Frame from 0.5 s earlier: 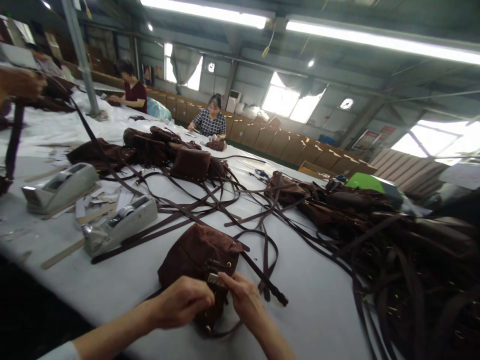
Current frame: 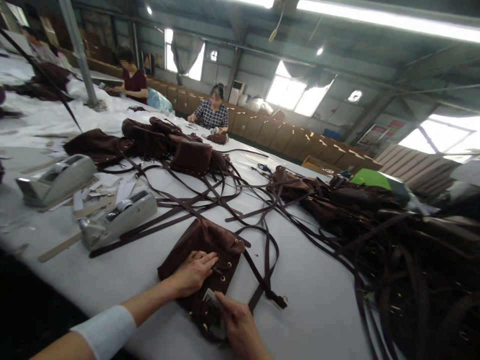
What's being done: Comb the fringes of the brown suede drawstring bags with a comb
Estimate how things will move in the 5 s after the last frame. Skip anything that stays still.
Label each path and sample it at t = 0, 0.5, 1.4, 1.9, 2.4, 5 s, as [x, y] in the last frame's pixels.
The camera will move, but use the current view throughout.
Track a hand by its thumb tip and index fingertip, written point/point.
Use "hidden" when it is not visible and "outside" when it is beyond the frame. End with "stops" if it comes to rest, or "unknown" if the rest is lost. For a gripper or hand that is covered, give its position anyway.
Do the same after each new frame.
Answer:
brown suede drawstring bag: [203, 270] [203, 266] [202, 264] [202, 265] [203, 263] [223, 290]
small pale comb: [213, 305] [229, 317] [217, 288] [223, 299] [231, 312] [228, 299]
left hand: [209, 269]/[220, 259] [211, 287]/[226, 266] [213, 277]/[220, 280] [214, 279]/[221, 280] [205, 309]/[205, 292] [219, 337]/[231, 341]
right hand: [220, 306]/[211, 300] [244, 311]/[236, 296] [224, 298]/[210, 286] unknown

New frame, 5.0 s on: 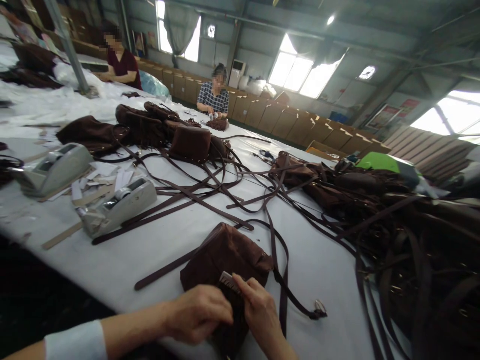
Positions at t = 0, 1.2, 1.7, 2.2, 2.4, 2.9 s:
brown suede drawstring bag: [225, 275] [229, 285] [229, 278] [226, 278] [225, 278] [226, 274]
small pale comb: [230, 283] hidden hidden [296, 326] [252, 294] [239, 285]
left hand: [221, 318]/[234, 321] [229, 283]/[242, 278] [233, 320]/[239, 330] [239, 296]/[239, 305] [239, 299]/[235, 310] [239, 295]/[228, 304]

